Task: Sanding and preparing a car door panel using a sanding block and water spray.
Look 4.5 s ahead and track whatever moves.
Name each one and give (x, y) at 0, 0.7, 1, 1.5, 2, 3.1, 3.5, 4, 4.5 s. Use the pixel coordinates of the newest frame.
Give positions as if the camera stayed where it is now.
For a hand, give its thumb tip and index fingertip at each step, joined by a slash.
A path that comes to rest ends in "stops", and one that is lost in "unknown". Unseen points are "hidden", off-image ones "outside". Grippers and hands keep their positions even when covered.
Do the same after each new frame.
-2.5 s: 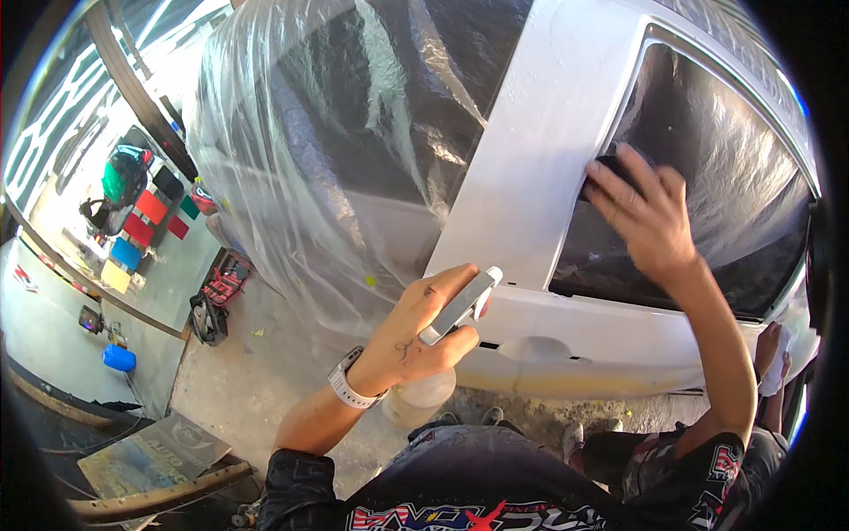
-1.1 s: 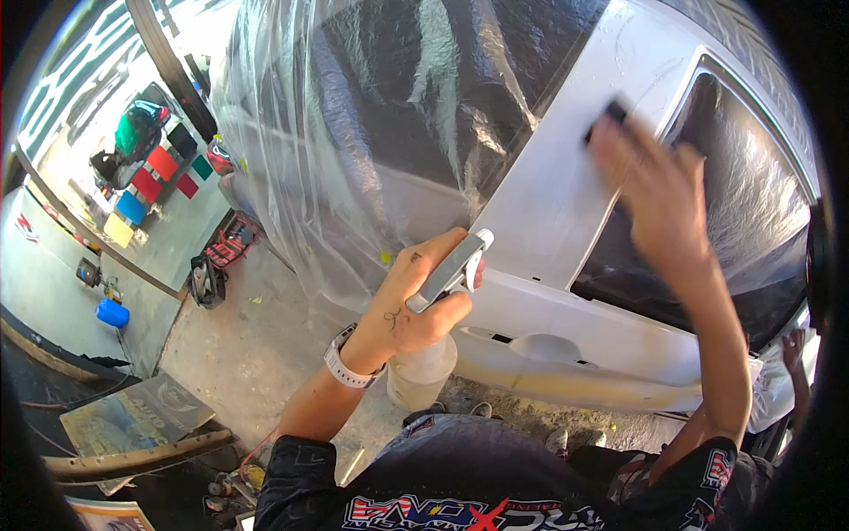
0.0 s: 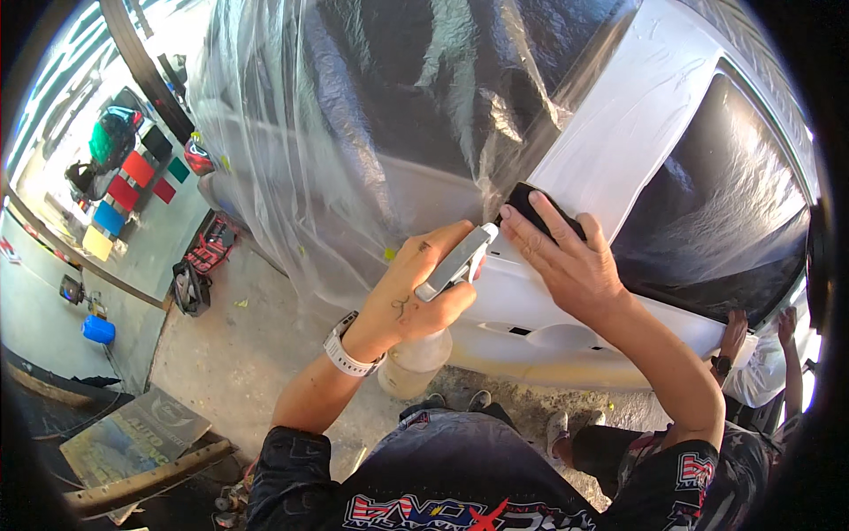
spray bottle with grey trigger head: (424, 335) (402, 354) (413, 360) (436, 369) (440, 369) (471, 382) (469, 391) (441, 375) (433, 377)
black sanding block: (537, 215) (591, 251) (519, 226) (560, 239) (596, 252) (609, 156) (578, 163) (575, 137) (534, 237)
left hand: (445, 282)/(463, 261) (429, 303)/(448, 255) (443, 312)/(465, 275) (451, 317)/(462, 286) (449, 315)/(456, 280) (485, 331)/(491, 306) (477, 343)/(487, 318) (446, 323)/(443, 278) (438, 328)/(438, 280)
right hand: (545, 248)/(515, 219) (584, 274)/(558, 252) (532, 265)/(498, 239) (561, 272)/(532, 248) (599, 278)/(574, 258) (631, 204)/(602, 170) (603, 207)/(576, 173) (589, 197)/(562, 162) (549, 269)/(522, 249)

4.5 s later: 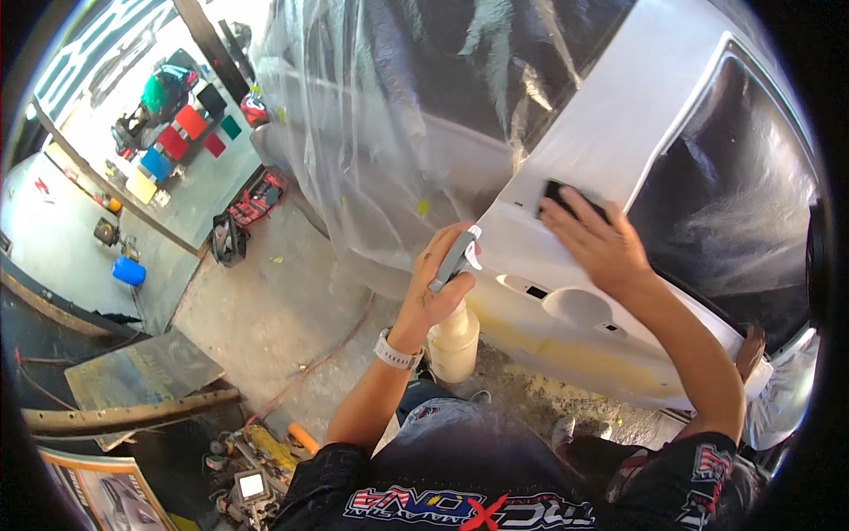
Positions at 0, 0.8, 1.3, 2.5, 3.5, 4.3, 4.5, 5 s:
black sanding block: (570, 206) (636, 231) (571, 171) (718, 36) (704, 21) hidden (734, 41) hidden
right hand: (581, 239)/(558, 215) (631, 259)/(611, 236) (563, 223)/(534, 188) (722, 89)/(700, 36) (710, 82)/(691, 30) unknown

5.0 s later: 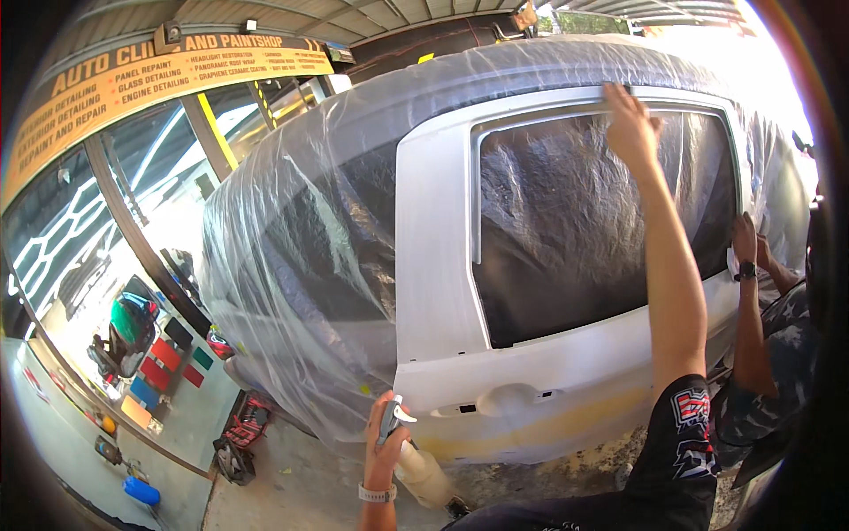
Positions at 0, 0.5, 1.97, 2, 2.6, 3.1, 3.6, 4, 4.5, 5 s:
black sanding block: (618, 92) (532, 108) (643, 104) (649, 104) (631, 106) (636, 101) (492, 117) (519, 109) (492, 115) (486, 112)
right hand: (616, 126)/(599, 84) (530, 140)/(518, 108) (633, 118)/(623, 101) (644, 116)/(633, 99) (637, 121)/(620, 100) (631, 119)/(624, 96) (489, 148)/(478, 121) (516, 134)/(506, 110) (493, 146)/(478, 118) (492, 148)/(478, 118)

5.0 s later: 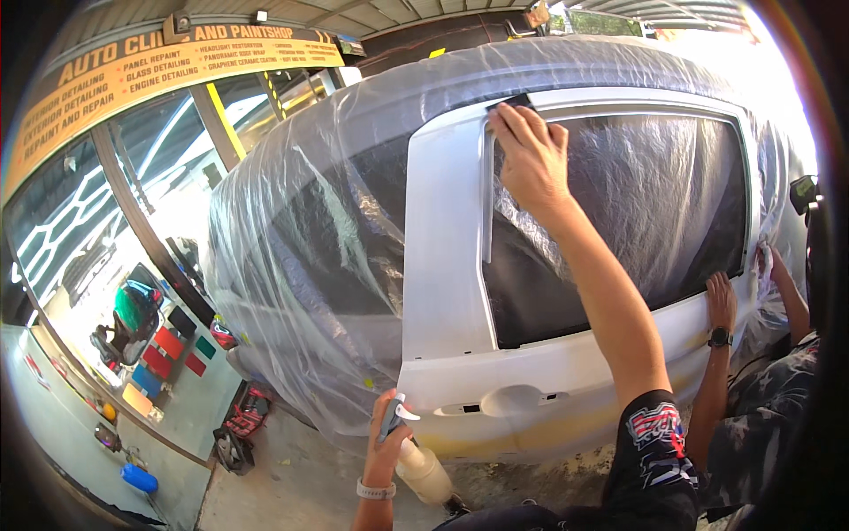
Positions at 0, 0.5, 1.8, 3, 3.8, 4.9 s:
spray bottle with grey trigger head: (418, 465) (417, 465) (424, 464) (355, 434) (338, 377) (343, 370)
black sanding block: (511, 108) (528, 105) (565, 104) (544, 404) (538, 399) (519, 206)
left hand: (407, 427)/(397, 392) (407, 428)/(397, 390) (409, 427)/(400, 391) (352, 415)/(365, 395) (338, 351)/(353, 336) (358, 340)/(359, 320)
right hand: (516, 144)/(502, 113) (531, 140)/(520, 110) (554, 136)/(548, 104) (532, 431)/(535, 405) (530, 429)/(530, 405) (538, 239)/(503, 202)

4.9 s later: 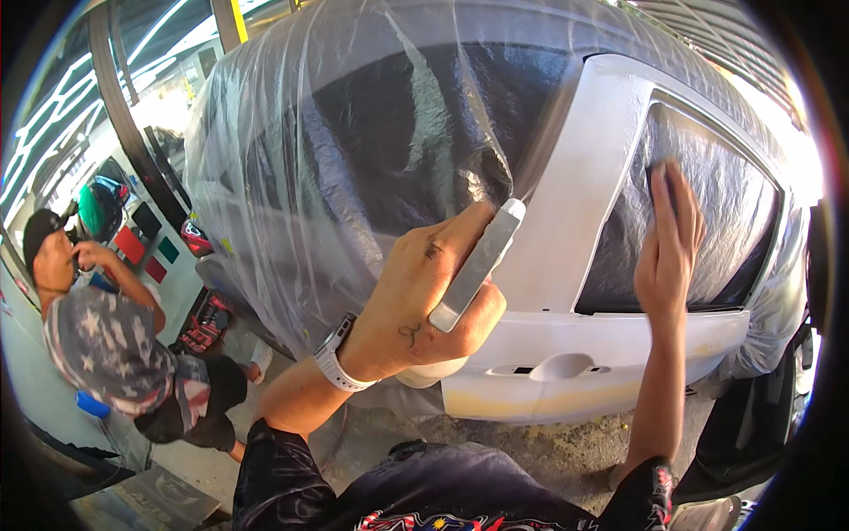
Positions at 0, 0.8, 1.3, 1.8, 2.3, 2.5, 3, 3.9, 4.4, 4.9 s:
spray bottle with grey trigger head: (448, 325) (427, 393) (439, 404) (446, 410) (454, 412) (453, 416) (452, 417) (452, 423) stops
black sanding block: (661, 179) (618, 86) (637, 87) (620, 130) (584, 293) (609, 168) (601, 226) (519, 267) (539, 230) (553, 219)
left hand: (480, 284)/(485, 255) (439, 364)/(455, 319) (448, 376)/(459, 342) (447, 384)/(454, 346) (453, 385)/(456, 347) (452, 384)/(452, 345) (452, 384)/(450, 342) (461, 385)/(456, 341) (462, 386)/(462, 355) (459, 388)/(456, 346)
right hand: (662, 217)/(653, 169) (628, 145)/(599, 106) (652, 147)/(622, 106) (632, 184)/(603, 156) (589, 314)/(568, 303) (626, 227)/(592, 207) (605, 266)/(580, 253) (537, 292)/(501, 281) (556, 262)/(527, 242) (565, 262)/(531, 241)

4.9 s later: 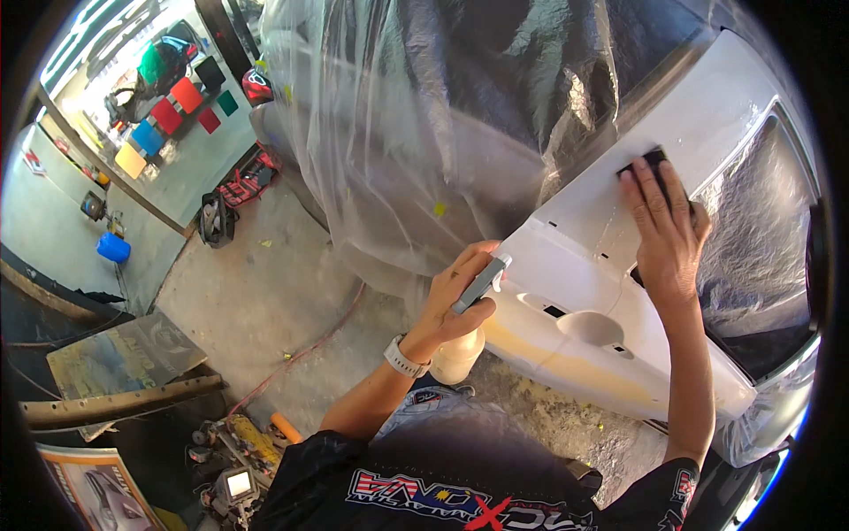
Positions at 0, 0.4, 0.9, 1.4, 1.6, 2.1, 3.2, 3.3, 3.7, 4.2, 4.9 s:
black sanding block: (645, 170) (591, 179) (568, 205) (616, 234) (567, 205) (706, 134) (623, 228) (624, 217) (613, 219) (594, 193) (627, 283)
right hand: (640, 220)/(616, 180) (612, 216)/(587, 186) (566, 244)/(546, 216) (611, 262)/(590, 237) (575, 247)/(553, 219) (708, 197)/(686, 156) (633, 250)/(611, 222) (642, 248)/(619, 220) (630, 243)/(605, 219) (584, 236)/(567, 205) (607, 310)/(613, 275)

